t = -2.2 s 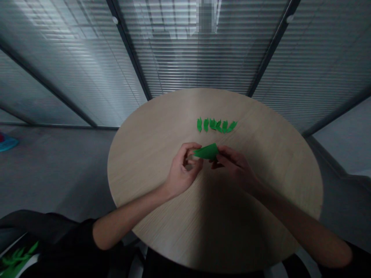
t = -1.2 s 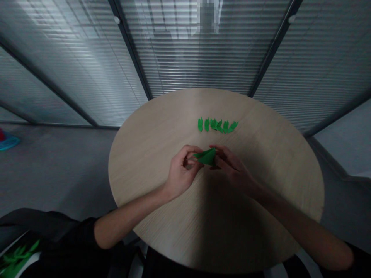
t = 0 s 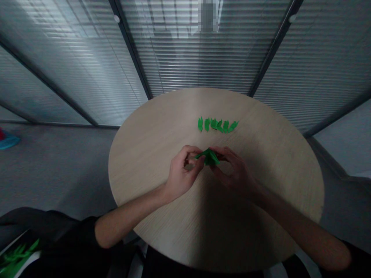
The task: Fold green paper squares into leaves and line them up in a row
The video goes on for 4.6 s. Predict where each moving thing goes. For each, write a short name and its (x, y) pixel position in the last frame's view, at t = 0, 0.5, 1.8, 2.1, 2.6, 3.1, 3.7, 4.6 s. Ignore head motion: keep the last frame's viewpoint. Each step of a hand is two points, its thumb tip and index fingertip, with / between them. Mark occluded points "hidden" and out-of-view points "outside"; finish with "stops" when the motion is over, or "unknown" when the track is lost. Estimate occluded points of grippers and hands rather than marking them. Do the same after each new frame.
left hand: (204, 158)/(201, 155) (204, 157)/(200, 154) (211, 167)/(204, 155) (213, 169)/(206, 158) (204, 165)/(203, 157) (204, 157)/(201, 157) (205, 161)/(209, 158) (210, 164)/(208, 162)
right hand: (211, 165)/(208, 150) (213, 164)/(207, 150) (212, 168)/(201, 161) (213, 167)/(203, 161) (214, 162)/(209, 153) (216, 160)/(213, 155) (216, 161)/(216, 159) (216, 161)/(212, 160)

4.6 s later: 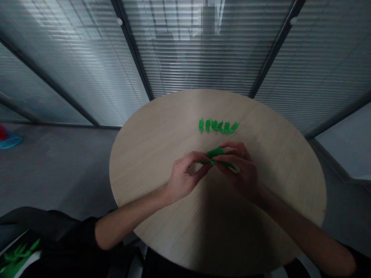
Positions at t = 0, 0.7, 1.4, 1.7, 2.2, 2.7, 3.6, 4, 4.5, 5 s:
left hand: (211, 166)/(209, 163) (212, 164)/(206, 161) (212, 163)/(205, 163) (209, 162)/(203, 164) (213, 165)/(214, 159) (213, 164)/(215, 160) (213, 162)/(215, 159) (213, 164)/(215, 159) (213, 163)/(214, 162) (214, 165)/(214, 163)
right hand: (217, 163)/(213, 161) (216, 162)/(217, 162) (218, 160)/(219, 161) (218, 160)/(219, 161) (217, 161)/(220, 162) stops

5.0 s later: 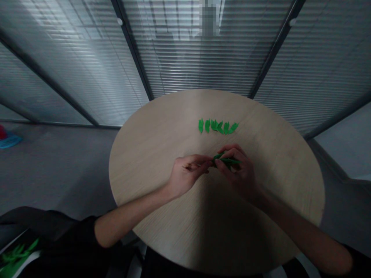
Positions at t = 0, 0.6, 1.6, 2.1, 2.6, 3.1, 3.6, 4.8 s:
left hand: (214, 164)/(213, 162) (213, 164)/(212, 161) (214, 166)/(213, 159) (211, 162)/(209, 158) (210, 163)/(209, 159) (210, 163)/(207, 160) (211, 165)/(207, 160) (209, 162)/(203, 159)
right hand: (217, 160)/(221, 163) (217, 160)/(219, 161) (216, 162)/(218, 162) (216, 176)/(214, 158) (217, 155)/(215, 156) (216, 157)/(213, 158) (217, 159)/(212, 159) (209, 176)/(211, 151)

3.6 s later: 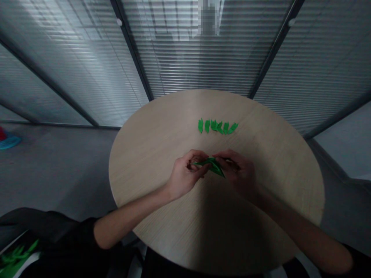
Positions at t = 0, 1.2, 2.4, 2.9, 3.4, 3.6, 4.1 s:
green folded paper: (213, 164) (211, 160) (216, 160) (217, 160) (217, 159) stops
right hand: (217, 159)/(212, 159) (209, 177)/(210, 152) (215, 165)/(213, 154) (215, 163)/(214, 154) (215, 163)/(214, 153) (216, 162)/(216, 153) (219, 159)/(219, 149)

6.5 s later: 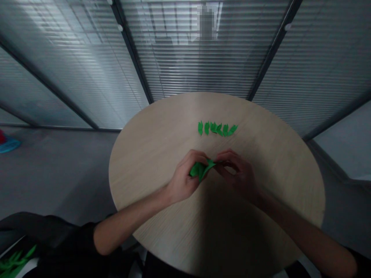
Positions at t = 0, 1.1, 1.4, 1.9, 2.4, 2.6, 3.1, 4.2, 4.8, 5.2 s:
green folded paper: (202, 168) (201, 169) (199, 167) (198, 167) stops

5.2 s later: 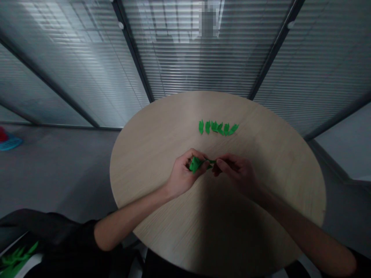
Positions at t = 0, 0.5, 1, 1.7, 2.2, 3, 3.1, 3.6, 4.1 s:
green folded paper: (197, 164) (197, 165) (198, 166) (199, 166) (203, 167) (200, 166) (200, 166) (201, 167) (204, 167)
left hand: (211, 163)/(204, 164) (210, 163)/(203, 166) (210, 166)/(205, 166) (210, 168)/(207, 164) (212, 169)/(208, 164) (210, 167)/(206, 166) (209, 166)/(205, 166) (211, 170)/(208, 166) (212, 174)/(211, 163)

